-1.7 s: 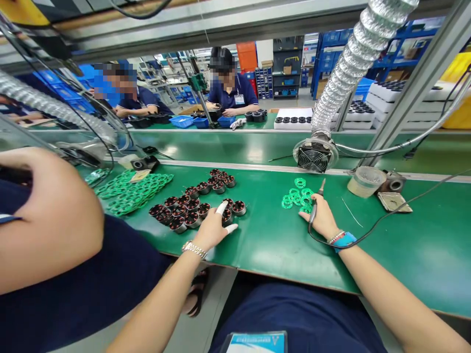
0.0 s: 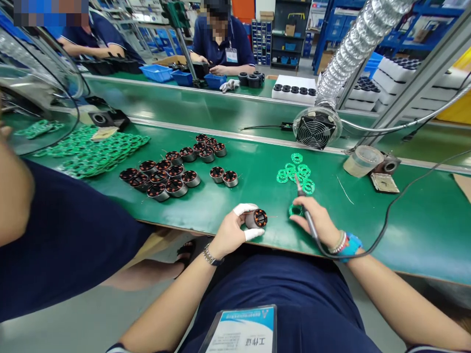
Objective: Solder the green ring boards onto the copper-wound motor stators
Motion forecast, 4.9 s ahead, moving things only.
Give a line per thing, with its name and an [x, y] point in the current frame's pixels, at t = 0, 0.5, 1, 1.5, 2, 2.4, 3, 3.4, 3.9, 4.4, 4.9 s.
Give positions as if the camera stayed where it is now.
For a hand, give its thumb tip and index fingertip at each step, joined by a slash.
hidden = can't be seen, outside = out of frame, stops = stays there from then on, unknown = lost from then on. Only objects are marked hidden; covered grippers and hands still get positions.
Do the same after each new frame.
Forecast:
soldering iron: [307, 215] [307, 227] [331, 229] [328, 229] [329, 229] [333, 227] [318, 217] [301, 214] [294, 215] [295, 217] [288, 215]
copper-wound motor stator: [256, 220] [272, 227] [273, 220] [273, 220] [273, 220] [273, 221] [277, 221] [272, 222] [275, 222] [281, 221] [275, 222]
green ring circuit board: [296, 210] [290, 218] hidden hidden hidden hidden [294, 216] [282, 213] [279, 218] [281, 220] [276, 221]
left hand: [263, 232]/[256, 209] [277, 238]/[278, 219] [276, 231]/[278, 212] [275, 230]/[278, 212] [275, 230]/[278, 212] [275, 231]/[278, 213] [286, 230]/[277, 215] [281, 229]/[274, 214] [280, 230]/[275, 216] [276, 218]/[275, 218] [273, 222]/[270, 220]
right hand: [294, 214]/[294, 202] [293, 225]/[291, 213] [316, 227]/[311, 222] [313, 227]/[308, 224] [315, 228]/[310, 224] [319, 225]/[316, 217] [299, 223]/[303, 207] [281, 225]/[285, 205] [279, 228]/[279, 211] [280, 229]/[279, 210] [279, 217]/[273, 210]

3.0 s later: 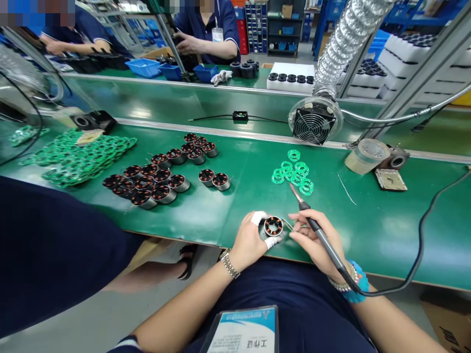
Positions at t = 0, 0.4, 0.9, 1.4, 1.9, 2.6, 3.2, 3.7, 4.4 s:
soldering iron: [315, 227] [296, 222] [289, 223] [291, 224] [282, 224] [286, 230] [314, 238] [313, 238] [296, 230]
green ring circuit board: [288, 225] [275, 222] [273, 226] [275, 228] [269, 230] [268, 228] [272, 227] stops
left hand: [281, 237]/[272, 220] [276, 236]/[268, 220] [275, 237]/[270, 222] [269, 226]/[268, 226] [266, 231]/[263, 228] [267, 228]/[263, 228] [266, 225]/[263, 227] [265, 225]/[262, 226] [263, 239]/[265, 236]
right hand: [294, 233]/[299, 214] [274, 234]/[278, 212] [273, 238]/[272, 218] [274, 238]/[273, 217] [272, 226]/[265, 218] [273, 228]/[266, 220] [298, 234]/[289, 230] [296, 234]/[288, 232] [277, 233]/[276, 217]

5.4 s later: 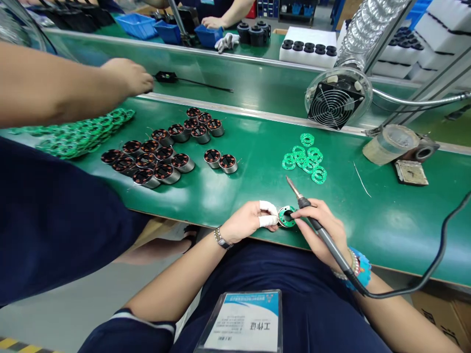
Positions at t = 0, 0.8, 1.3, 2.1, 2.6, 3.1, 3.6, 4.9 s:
soldering iron: [317, 227] [341, 245] [310, 221] [311, 228] [331, 244] [345, 254] [381, 220] [327, 192]
copper-wound motor stator: [286, 218] [287, 218] [286, 218] [290, 219] [289, 220] [289, 220] [289, 219] [275, 88]
green ring circuit board: [287, 216] [288, 216] [287, 216] [291, 217] [290, 218] [289, 218] [291, 218] [275, 82]
left hand: [283, 222]/[279, 220] [282, 218]/[278, 219] [278, 219]/[277, 218] [284, 224]/[280, 224] [282, 223]/[279, 224] [282, 224]/[279, 224] [280, 223]/[278, 221] [256, 138]/[256, 119]
right hand: [300, 222]/[293, 218] [315, 236]/[306, 232] [295, 224]/[289, 210] [293, 227]/[293, 211] [309, 237]/[305, 226] [320, 245]/[310, 240] [361, 209]/[357, 201] [318, 191]/[314, 181]

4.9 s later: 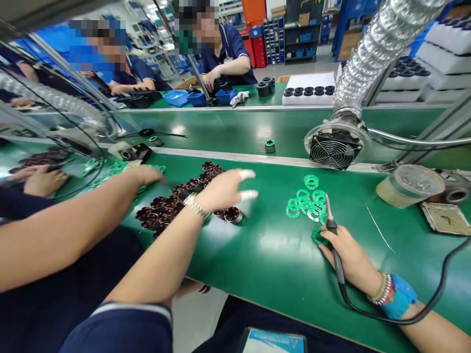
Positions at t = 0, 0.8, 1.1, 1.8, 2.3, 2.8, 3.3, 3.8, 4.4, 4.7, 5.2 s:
soldering iron: [335, 249] [307, 285] [317, 285] [368, 325] [363, 323] [362, 324] [363, 325] [367, 321] [350, 305] [317, 294] [303, 290]
copper-wound motor stator: [233, 215] [269, 267] [273, 278] [280, 280] [280, 279] [280, 279] [281, 279] [282, 279] [282, 274] [282, 276] [282, 281]
green ring circuit board: [319, 236] [296, 278] [307, 282] hidden hidden hidden [336, 292] [324, 287] [310, 281] [291, 281] [283, 283]
left hand: [256, 193]/[256, 173] [273, 286]/[271, 258] [278, 300]/[275, 271] [284, 295]/[285, 270] [284, 294]/[284, 269] [284, 294]/[283, 269] [284, 293]/[284, 270] [284, 293]/[284, 271] [287, 290]/[280, 265] [289, 288]/[279, 269] [282, 290]/[279, 275]
right hand: [325, 246]/[319, 235] [292, 283]/[288, 271] [296, 282]/[293, 268] [341, 308]/[332, 299] [338, 310]/[329, 302] [337, 308]/[328, 300] [337, 310]/[327, 301] [341, 304]/[334, 290] [324, 289]/[321, 281] [291, 295]/[291, 271] [287, 295]/[278, 276]

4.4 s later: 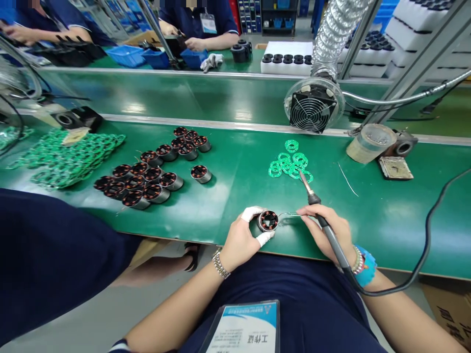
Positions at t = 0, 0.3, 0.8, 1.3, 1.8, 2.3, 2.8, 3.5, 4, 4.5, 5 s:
soldering iron: [324, 225] [298, 222] [286, 223] [292, 224] [285, 226] [285, 226] [286, 226] [313, 236] [311, 237] [291, 221] [294, 229]
green ring circuit board: [291, 216] [275, 217] [268, 221] [270, 221] [269, 221] [269, 221] [268, 220] [269, 221] [269, 220] [268, 220] [273, 222]
left hand: [272, 232]/[265, 213] [274, 232]/[264, 217] [268, 233]/[264, 222] [258, 229]/[260, 227] [255, 230]/[257, 216] [266, 225]/[262, 223] [262, 221]/[261, 222] [262, 221]/[259, 222] [261, 221]/[259, 221] [260, 221]/[259, 221] [269, 231]/[268, 232]
right hand: [303, 221]/[301, 212] [276, 229]/[275, 209] [272, 230]/[264, 215] [277, 233]/[270, 215] [272, 231]/[264, 215] [270, 231]/[264, 211] [271, 230]/[265, 212] [291, 231]/[282, 224] [290, 232]/[281, 230] [273, 225]/[266, 210] [277, 230]/[273, 216]

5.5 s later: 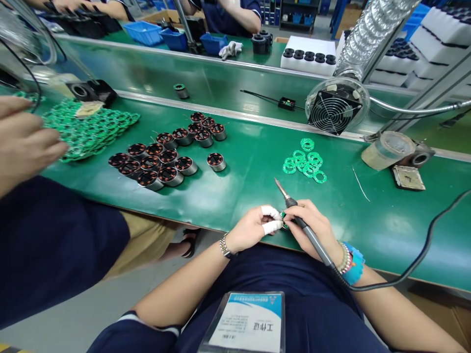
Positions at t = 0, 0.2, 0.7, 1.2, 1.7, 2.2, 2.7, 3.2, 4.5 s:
soldering iron: [302, 225] [299, 228] [339, 248] [339, 255] [306, 221] [308, 227] [310, 233] [311, 232] [337, 237]
copper-wound motor stator: [284, 222] [282, 221] [287, 221] [287, 220] [286, 219] [294, 221] [291, 222] stops
green ring circuit board: [285, 219] [283, 218] [288, 219] [288, 219] [288, 217] [294, 218] [292, 220] stops
left hand: [286, 225]/[281, 224] [285, 224]/[279, 225] [280, 224]/[278, 223] [280, 225]/[278, 224] [283, 228]/[280, 222] [292, 229]/[294, 224] [286, 225]/[284, 223] [287, 228]/[281, 228] [285, 227]/[282, 228]
right hand: [291, 222]/[283, 215] [290, 223]/[281, 216] [315, 241]/[306, 234] [314, 246]/[303, 238] [295, 227]/[288, 211] [266, 227]/[264, 210] [292, 229]/[292, 213] [292, 229]/[293, 213] [318, 232]/[312, 222]

